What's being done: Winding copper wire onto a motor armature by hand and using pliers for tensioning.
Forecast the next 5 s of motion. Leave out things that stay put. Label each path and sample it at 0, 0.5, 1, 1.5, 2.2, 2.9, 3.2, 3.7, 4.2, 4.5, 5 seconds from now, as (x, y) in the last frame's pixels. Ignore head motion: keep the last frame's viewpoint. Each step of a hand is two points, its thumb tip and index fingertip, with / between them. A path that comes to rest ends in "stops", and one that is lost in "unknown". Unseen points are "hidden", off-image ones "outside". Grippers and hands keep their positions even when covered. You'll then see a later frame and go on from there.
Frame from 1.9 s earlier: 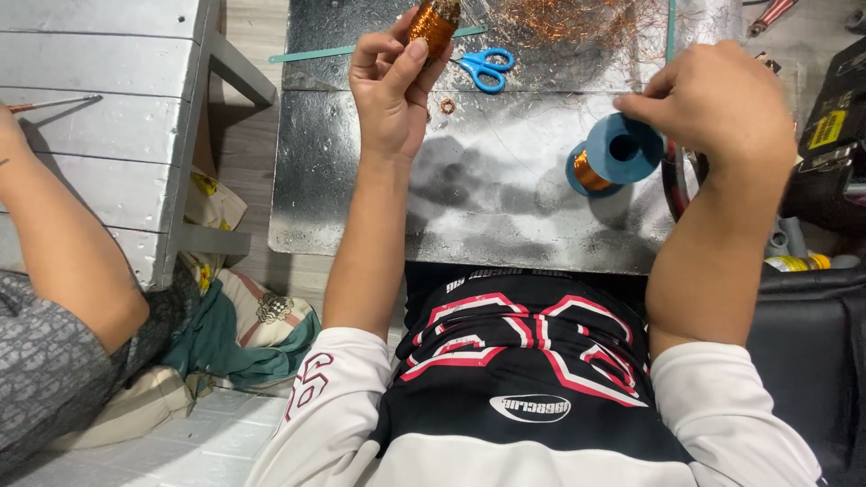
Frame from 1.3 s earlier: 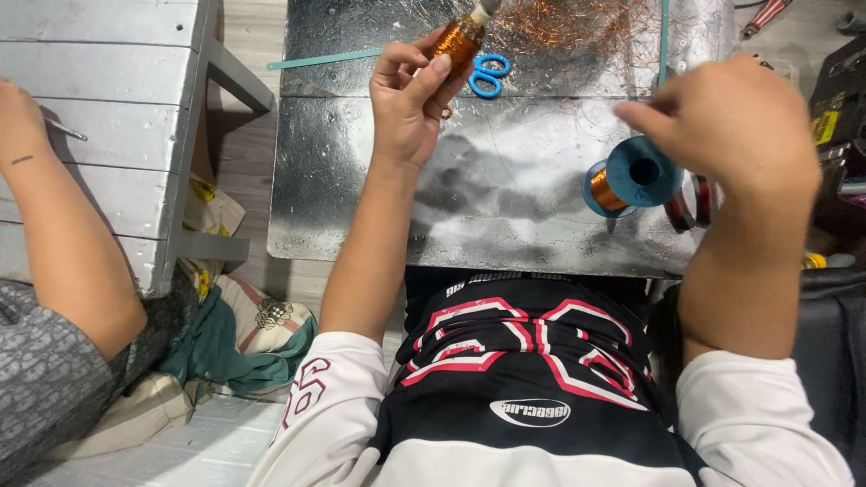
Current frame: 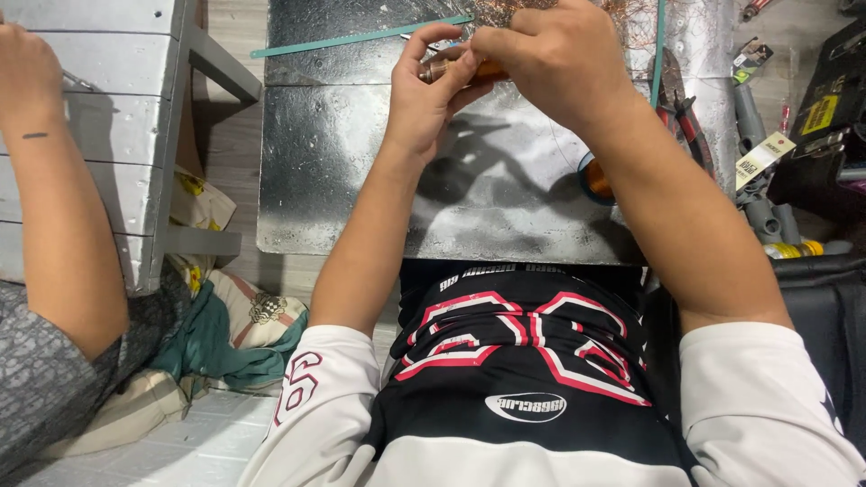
copper-wound motor armature: (480, 66) (485, 73) (461, 83) (447, 86) (435, 92) (440, 90) (439, 92) (444, 86) (452, 63) (456, 57) (465, 48)
left hand: (474, 57)/(459, 37) (457, 52)/(457, 33) (422, 35)/(446, 49) (419, 29)/(452, 34) (413, 18)/(459, 35) (415, 21)/(457, 40) (418, 22)/(458, 40) (419, 22)/(470, 46) (441, 34)/(472, 31) (441, 54)/(464, 27) (444, 44)/(464, 19)
right hand: (483, 31)/(485, 49) (497, 19)/(493, 38) (474, 49)/(480, 61) (465, 65)/(466, 74) (463, 89)/(465, 101) (464, 76)/(492, 99) (460, 82)/(486, 105) (457, 75)/(470, 105) (469, 55)/(471, 80) (471, 56)/(481, 80) (478, 41)/(487, 72)

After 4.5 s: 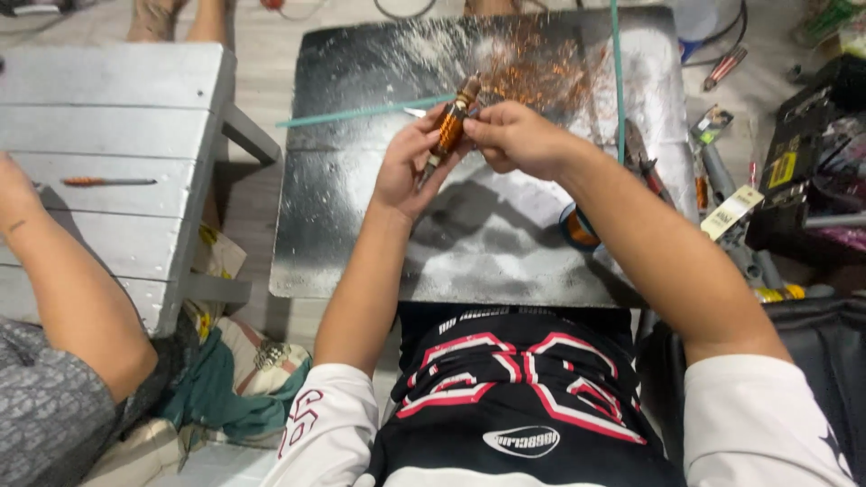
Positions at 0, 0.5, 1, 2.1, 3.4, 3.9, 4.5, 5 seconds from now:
copper-wound motor armature: (451, 129) (459, 121) (457, 129) (456, 136) (454, 145) (466, 148) (470, 154) (471, 156)
left hand: (437, 127)/(456, 106) (440, 118)/(457, 98) (445, 118)/(457, 102) (452, 123)/(459, 105) (463, 127)/(464, 129) (466, 138)/(471, 136) (460, 128)/(475, 136) (468, 139)/(479, 130)
right hand: (463, 128)/(471, 147) (469, 116)/(477, 140) (467, 124)/(483, 146) (466, 129)/(486, 147) (467, 142)/(480, 156) (493, 151)/(499, 161) (530, 175)/(529, 186) (539, 198)/(540, 204)

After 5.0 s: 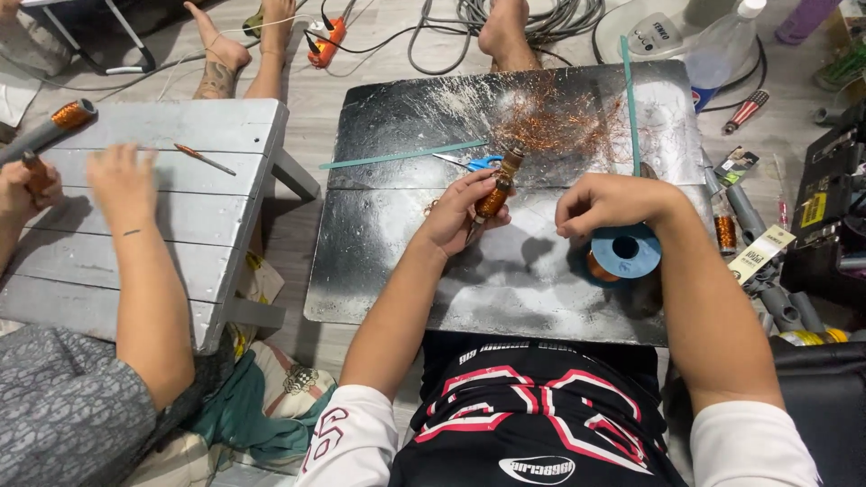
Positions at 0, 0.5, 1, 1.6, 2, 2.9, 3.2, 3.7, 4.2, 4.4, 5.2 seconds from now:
left hand: (492, 181)/(502, 173) (483, 180)/(495, 175) (480, 177)/(496, 176) (482, 180)/(494, 177) (480, 182)/(494, 177) (478, 185)/(492, 176) (476, 180)/(492, 172) (478, 173)/(498, 178) (480, 166)/(500, 181) (491, 176)/(503, 183) (493, 183)/(504, 180)

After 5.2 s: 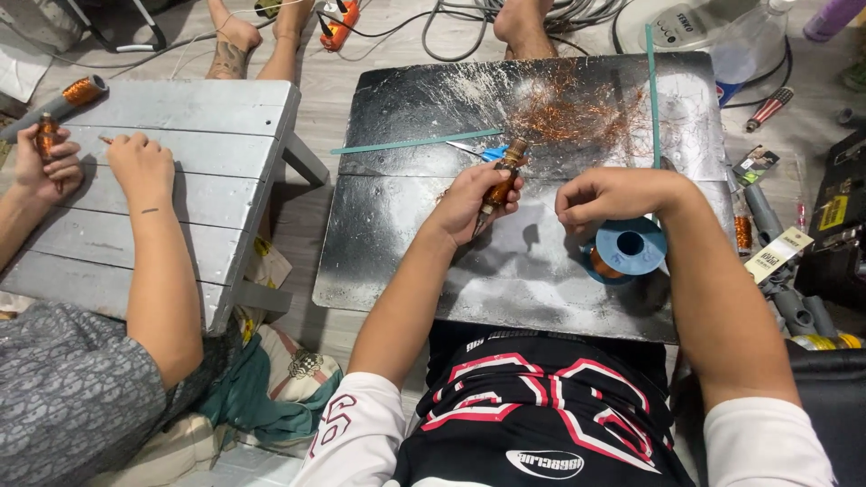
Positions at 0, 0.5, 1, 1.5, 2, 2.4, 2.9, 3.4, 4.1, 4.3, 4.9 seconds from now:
left hand: (508, 174)/(519, 171) (498, 167)/(509, 163) (491, 158)/(505, 161) (492, 158)/(491, 158) (497, 157)/(499, 159) (495, 156)/(502, 159) (501, 157)/(504, 160) (493, 153)/(501, 155) (515, 181)/(502, 177) (516, 176)/(508, 172) (514, 170)/(511, 174)
right hand: (564, 225)/(566, 238) (502, 188)/(507, 175) (518, 176)/(509, 161) (517, 176)/(507, 166) (520, 177)/(508, 168) (520, 179)/(506, 173) (521, 178)/(508, 172) (511, 182)/(518, 173) (544, 191)/(519, 147) (538, 192)/(513, 151) (541, 193)/(524, 148)

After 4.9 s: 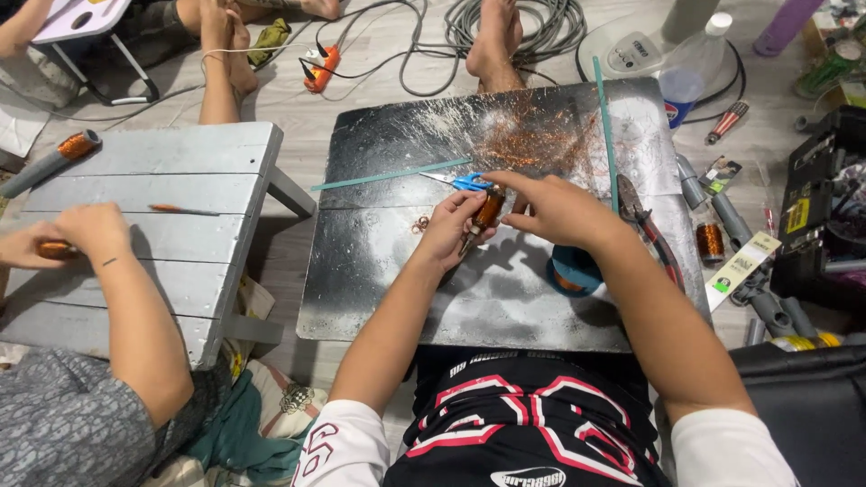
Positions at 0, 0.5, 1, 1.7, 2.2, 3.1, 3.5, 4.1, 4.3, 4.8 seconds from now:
left hand: (485, 196)/(484, 199) (475, 187)/(473, 195) (484, 196)/(473, 196) (475, 192)/(478, 205) (495, 210)/(480, 205) (484, 195)/(488, 208) (485, 198)/(487, 211) (493, 205)/(496, 211) stops
right hand: (509, 217)/(489, 175) (514, 229)/(515, 207) (512, 224)/(498, 198) (504, 230)/(492, 171) (505, 227)/(492, 173) (500, 229)/(490, 186) (499, 233)/(491, 191) (505, 235)/(494, 191) (507, 233)/(495, 193) (505, 228)/(493, 192)

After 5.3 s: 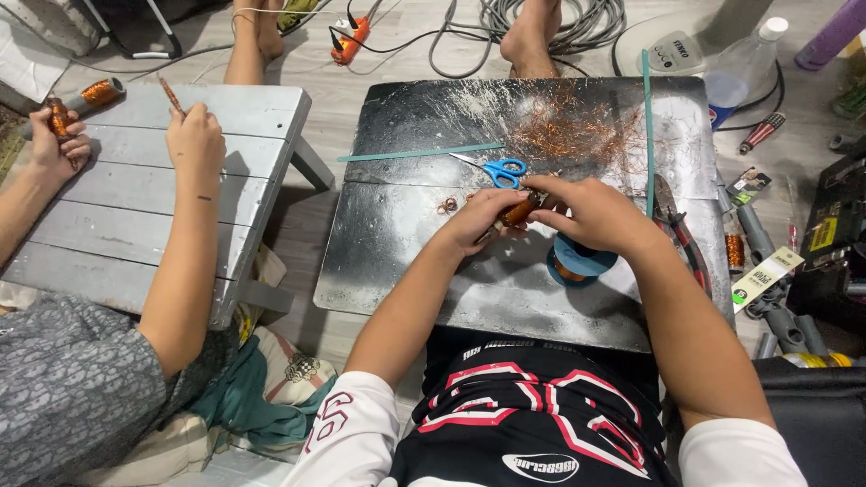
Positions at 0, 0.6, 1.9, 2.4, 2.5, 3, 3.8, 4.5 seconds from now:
left hand: (529, 194)/(534, 202) (516, 185)/(520, 193) (514, 191)/(518, 188) (519, 189)/(519, 191) (518, 183)/(521, 191) (517, 184)/(526, 196) (516, 184)/(524, 192) (515, 187)/(516, 195)

